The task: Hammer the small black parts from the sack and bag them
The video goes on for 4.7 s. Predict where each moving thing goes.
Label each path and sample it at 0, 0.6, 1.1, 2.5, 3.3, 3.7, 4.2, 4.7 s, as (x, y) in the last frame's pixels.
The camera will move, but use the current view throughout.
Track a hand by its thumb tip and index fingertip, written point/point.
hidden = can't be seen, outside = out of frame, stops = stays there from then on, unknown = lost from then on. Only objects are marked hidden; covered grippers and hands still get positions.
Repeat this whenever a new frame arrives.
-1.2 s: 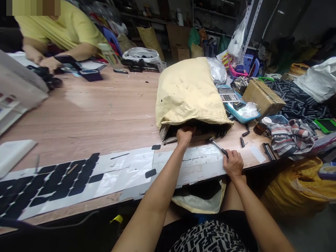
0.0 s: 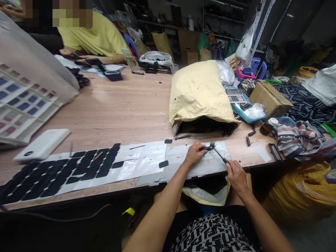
small metal hammer: (219, 154) (223, 144) (224, 144) (224, 144) (225, 143) (222, 153) (215, 154) (222, 145)
left hand: (206, 150)/(207, 148) (207, 150)/(207, 148) (207, 152)/(207, 151) (195, 132)/(196, 131) (206, 150)/(208, 147) (206, 149)/(208, 148) (206, 149)/(207, 149) (205, 146)/(207, 148)
right hand: (229, 163)/(226, 161) (231, 152)/(230, 150) (230, 151)/(231, 147) (230, 151)/(231, 147) (232, 152)/(230, 150) (229, 163)/(227, 161) (225, 163)/(222, 163) (229, 153)/(230, 149)

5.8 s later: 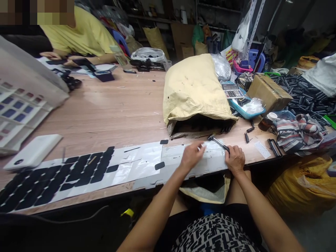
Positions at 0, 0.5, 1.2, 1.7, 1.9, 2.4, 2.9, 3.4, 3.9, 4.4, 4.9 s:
small metal hammer: (219, 143) (220, 145) (222, 144) (217, 152) (214, 152) (219, 143) stops
small black part: hidden hidden (206, 149) (203, 148) (202, 147) (206, 148) (203, 145) (215, 181) hidden hidden hidden
left hand: (205, 147)/(205, 144) (197, 131)/(195, 130) (204, 150)/(204, 147) (204, 150)/(204, 147) (204, 150)/(204, 147) (204, 149)/(204, 147) (198, 143)/(199, 151) (209, 182)/(212, 180) (211, 190)/(213, 190) (205, 128)/(202, 129) (203, 149)/(204, 147)
right hand: (227, 151)/(228, 147) (227, 152)/(227, 148) (229, 152)/(228, 149) (227, 162)/(224, 159) (223, 162)/(221, 159) (227, 150)/(227, 147) stops

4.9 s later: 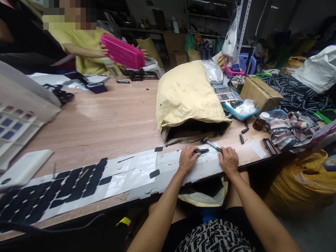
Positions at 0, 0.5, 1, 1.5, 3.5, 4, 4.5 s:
small metal hammer: (213, 146) (213, 150) (211, 154) (214, 145) stops
left hand: (199, 152)/(199, 150) (200, 152)/(200, 150) (200, 152)/(200, 150) (200, 153)/(199, 151) (181, 127)/(174, 126) (183, 125)/(174, 122) (187, 125)/(181, 120)
right hand: (220, 153)/(222, 147) (222, 159)/(220, 155) (220, 164)/(218, 160) (222, 152)/(222, 149) stops

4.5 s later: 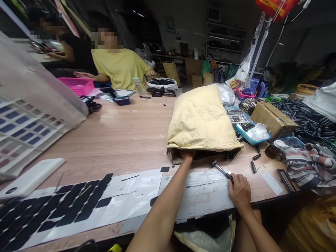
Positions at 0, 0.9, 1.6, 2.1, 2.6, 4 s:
small metal hammer: (222, 171) (223, 172) (223, 172) (229, 176) (227, 186) (226, 177)
small black part: hidden (192, 167) (190, 171) (208, 185) stops
left hand: (196, 145)/(191, 140) (186, 160)/(187, 152) (192, 174)/(191, 173) (206, 186)/(207, 182) (207, 187)/(207, 183) (205, 188)/(206, 186)
right hand: (231, 180)/(231, 175) (231, 181)/(231, 176) (231, 181)/(231, 176) (240, 185)/(239, 183) (236, 202)/(233, 196) (234, 188)/(236, 180)

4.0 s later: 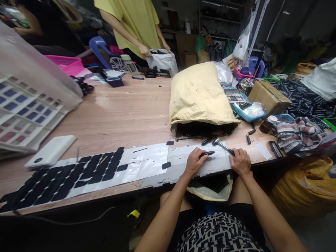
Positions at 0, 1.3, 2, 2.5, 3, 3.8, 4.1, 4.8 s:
small metal hammer: (224, 148) (224, 147) (221, 155) (216, 155) (223, 144) stops
small black part: (206, 142) (209, 150) (208, 149) (209, 149) (210, 149) hidden hidden hidden
small black part: hidden hidden hidden hidden hidden hidden (212, 137) (207, 149)
left hand: (207, 155)/(208, 154) (207, 153)/(207, 150) (207, 150)/(208, 148) (207, 151)/(208, 149) (207, 150)/(208, 148) (218, 175)/(219, 172) (210, 138)/(212, 135) (206, 151)/(208, 147)
right hand: (231, 155)/(233, 150) (232, 155)/(232, 150) (230, 164)/(227, 160) (226, 163)/(223, 159) (232, 151)/(231, 147) stops

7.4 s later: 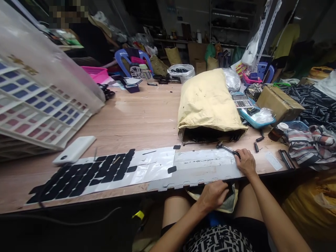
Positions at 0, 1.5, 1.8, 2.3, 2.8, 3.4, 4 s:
small metal hammer: (228, 150) (231, 150) (226, 158) (221, 160) (229, 149) stops
left hand: (226, 189)/(227, 190) (212, 157)/(213, 154) (212, 156)/(213, 154) (212, 156)/(213, 154) (211, 156)/(212, 154) (217, 199)/(220, 195) (224, 208)/(232, 204)
right hand: (236, 155)/(236, 152) (239, 160)/(237, 157) (235, 168)/(233, 165) (231, 168)/(227, 166) (236, 154)/(236, 151) stops

